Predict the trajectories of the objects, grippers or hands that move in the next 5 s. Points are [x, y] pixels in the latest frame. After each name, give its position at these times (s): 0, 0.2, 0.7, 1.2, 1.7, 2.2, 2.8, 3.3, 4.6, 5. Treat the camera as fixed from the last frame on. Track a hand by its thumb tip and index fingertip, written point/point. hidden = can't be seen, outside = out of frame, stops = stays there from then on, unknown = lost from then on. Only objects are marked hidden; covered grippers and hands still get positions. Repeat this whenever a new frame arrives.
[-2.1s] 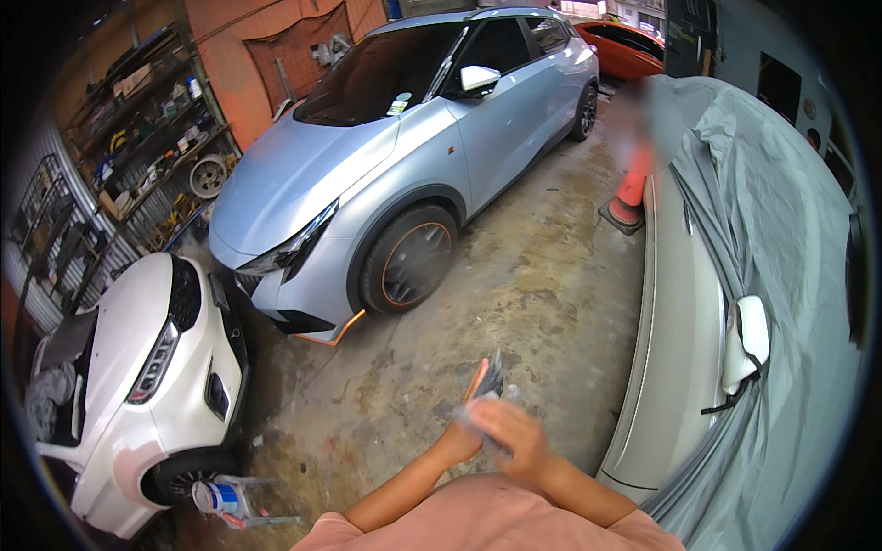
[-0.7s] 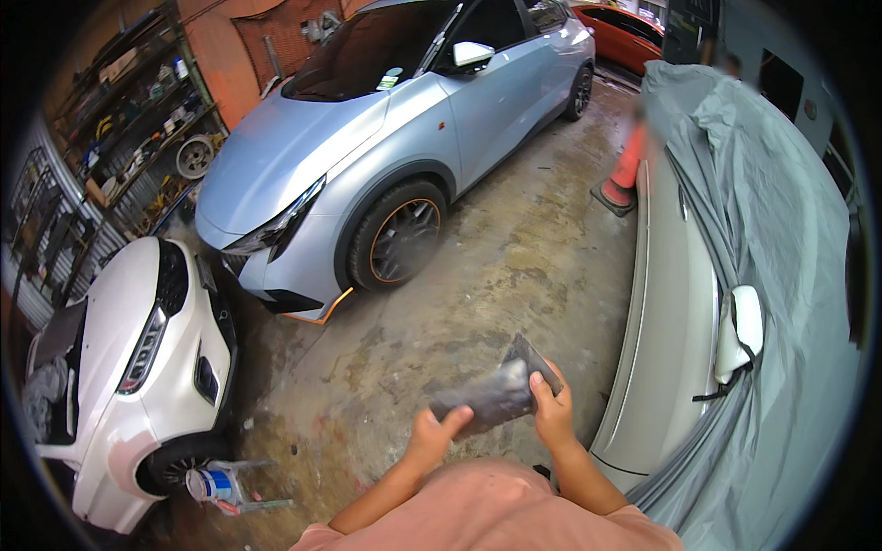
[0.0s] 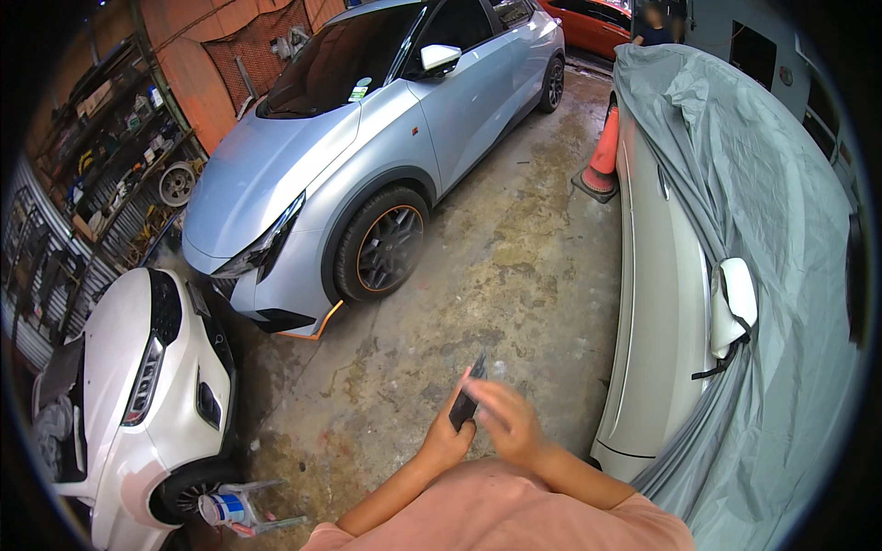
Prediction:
dark metal putty spreader: [467, 397] [464, 382] [460, 395] [462, 413] [442, 399] [441, 363] [419, 389] [536, 372] [567, 252] [587, 235]
light silver putty spreader: [470, 417] [454, 434] [474, 401] [515, 380] [527, 361] [476, 419] [451, 405] [545, 391] hidden hidden
left hand: [477, 419]/[468, 373] [472, 420]/[466, 374] [469, 417]/[463, 370] [439, 409]/[452, 401] [436, 408]/[442, 401] [437, 384]/[439, 375] [430, 425]/[424, 427] [407, 314]/[420, 313] [474, 264]/[466, 281] [475, 243]/[472, 245]
right hand: [476, 423]/[466, 397] [480, 433]/[455, 412] [474, 407]/[469, 382] [509, 392]/[509, 363] [533, 351]/[545, 322] [477, 397]/[491, 363] [454, 395]/[454, 392] [544, 381]/[555, 379] [566, 246]/[570, 251] [586, 229]/[591, 235]

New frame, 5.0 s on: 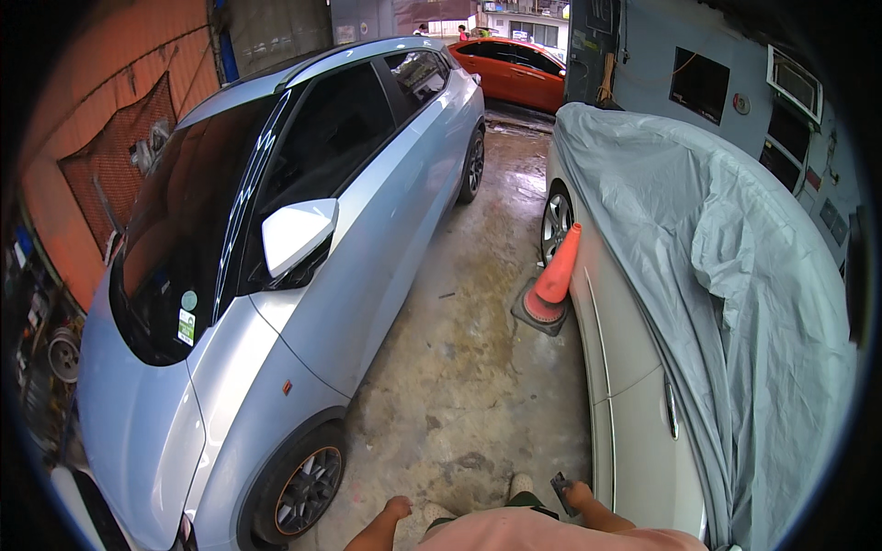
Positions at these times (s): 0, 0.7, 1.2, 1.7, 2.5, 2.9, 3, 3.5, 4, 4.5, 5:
dark metal putty spreader: [564, 493] [559, 422] [553, 421] [510, 357] [495, 406] [443, 468] [428, 493] outside outside outside hidden
light silver putty spreader: hidden hidden hidden [528, 374] [513, 422] [469, 473] [456, 496] outside outside hidden hidden
left hand: [415, 515]/[410, 508] [466, 457]/[469, 461] [478, 459]/[478, 466] [549, 421]/[524, 414] [515, 429]/[507, 424] [477, 481]/[463, 474] [461, 504]/[448, 496] outside outside outside outside
right hand: [563, 490]/[567, 487] [564, 422]/[563, 420] [554, 420]/[553, 416] [537, 360]/[522, 357] [526, 402]/[510, 401] [494, 447]/[475, 433] [483, 470]/[458, 458] outside outside outside outside

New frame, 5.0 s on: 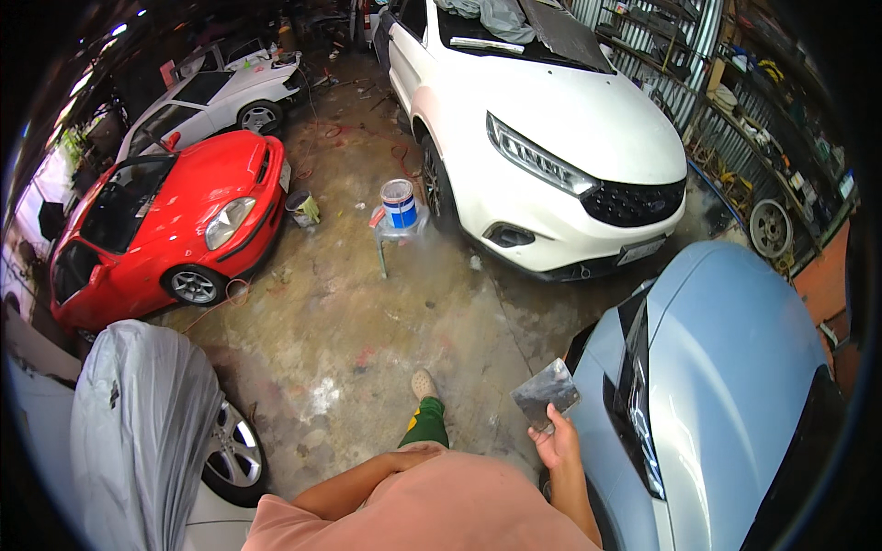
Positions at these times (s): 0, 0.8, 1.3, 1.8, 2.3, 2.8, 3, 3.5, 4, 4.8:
dark metal putty spreader: [544, 394] [551, 207] [486, 93] [477, 72] stops
left hand: [451, 455]/[455, 459] [448, 279]/[451, 299] [454, 245]/[444, 257] [465, 144]/[450, 141] [450, 118]/[436, 113] [455, 137]/[440, 133] [461, 148]/[445, 143] [472, 157]/[454, 154] [463, 111]/[449, 108] [461, 113]/[448, 110]
right hand: [551, 407]/[550, 399] [552, 209]/[550, 215] [489, 94]/[489, 99] [479, 71]/[481, 76] stops

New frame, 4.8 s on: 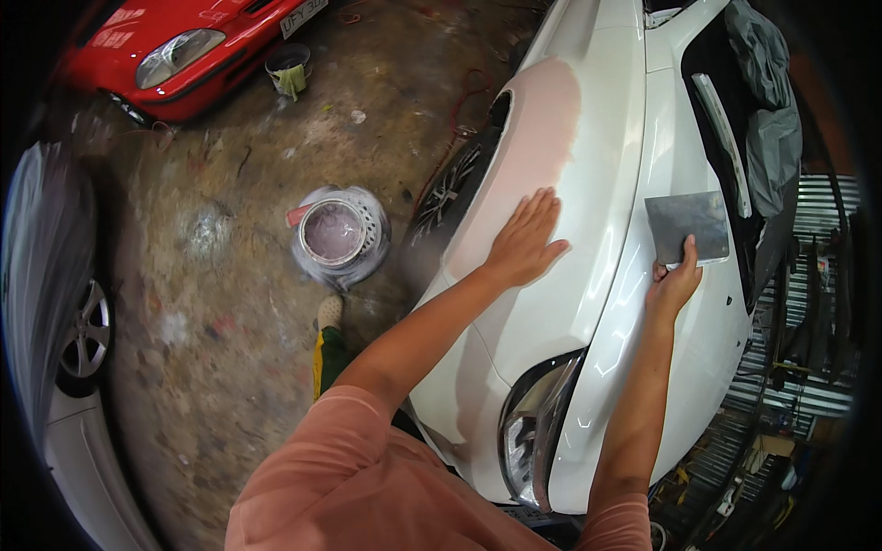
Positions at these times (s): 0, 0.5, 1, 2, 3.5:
dark metal putty spreader: [688, 227] [689, 229] [689, 227] [690, 225] [133, 283]
left hand: [563, 244]/[553, 200] [511, 262]/[496, 221] [511, 242]/[500, 203] [473, 333]/[454, 293] [116, 349]/[134, 335]
right hand: [694, 235]/[683, 237] [696, 237]/[682, 245] [694, 237]/[682, 240] [696, 236]/[681, 242] [128, 297]/[138, 303]

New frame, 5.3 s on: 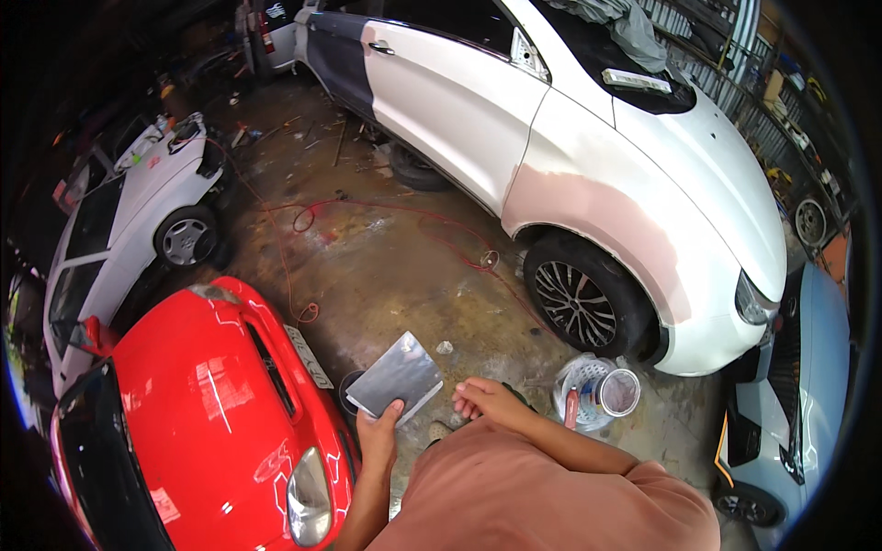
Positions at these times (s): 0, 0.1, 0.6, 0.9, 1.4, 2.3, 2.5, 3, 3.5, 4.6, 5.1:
dark metal putty spreader: [393, 376] [393, 353] [429, 240] [449, 180] [488, 160] [488, 199] [500, 204] [529, 225] [558, 246] hidden [559, 312]
light silver putty spreader: [420, 401] [418, 376] [459, 227] [482, 178] [520, 169] [571, 241] [584, 248] [583, 251] [604, 313] [614, 322] [613, 319]
left hand: [398, 402]/[382, 383] [396, 376]/[385, 360] [428, 255]/[427, 253] [451, 208]/[450, 210] [479, 172]/[484, 178] [482, 189]/[492, 189] [497, 198]/[508, 194] [549, 265]/[544, 270] [556, 250]/[553, 252] [473, 363]/[452, 370] [555, 311]/[557, 309]
right hand: [456, 387]/[452, 399] [465, 364]/[458, 371] [450, 240]/[443, 241] [472, 177]/[463, 177] [508, 164]/[501, 164] [570, 249]/[566, 247] [583, 258]/[578, 253] [590, 258]/[589, 261] [615, 319]/[603, 320] [621, 333]/[618, 321] [622, 329]/[621, 317]

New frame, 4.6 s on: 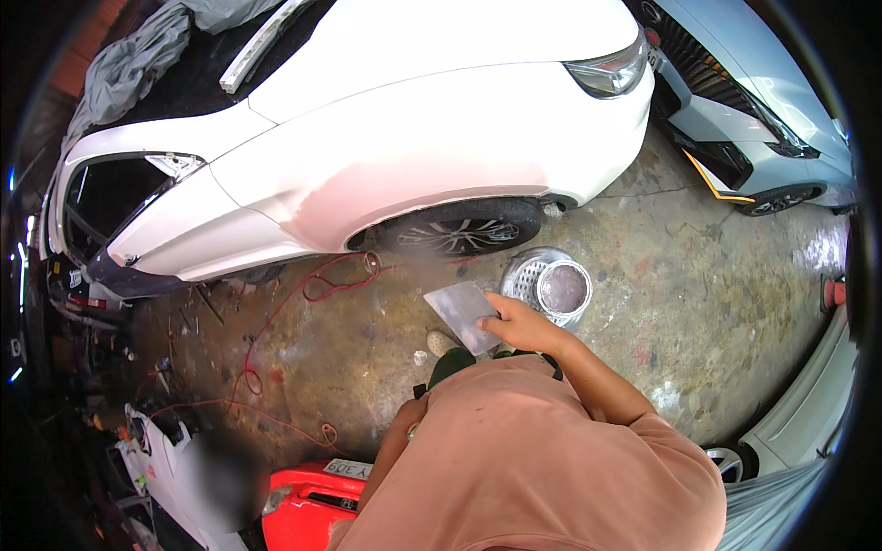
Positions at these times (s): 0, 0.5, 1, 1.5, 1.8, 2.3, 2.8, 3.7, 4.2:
dark metal putty spreader: hidden [422, 337] [438, 296] [477, 294] [507, 284] [513, 268] [445, 250] [467, 222] [484, 209]
light silver putty spreader: [466, 317] [463, 312] [439, 340] [439, 333] [408, 339] [417, 303] [319, 67] [428, 11] outside
left hand: [429, 396]/[425, 410] [417, 344]/[419, 333] [422, 332]/[429, 320] [424, 330]/[428, 316] [387, 333]/[394, 317] [404, 294]/[412, 276] [306, 77]/[321, 71] outside outside/[431, 4]
right hand: [481, 324]/[472, 305] [481, 313]/[471, 295] [470, 309]/[467, 299] [485, 287]/[488, 286] [518, 274]/[513, 264] [527, 266]/[530, 251] [458, 239]/[472, 237] [468, 208]/[503, 225] [484, 195]/[520, 215]

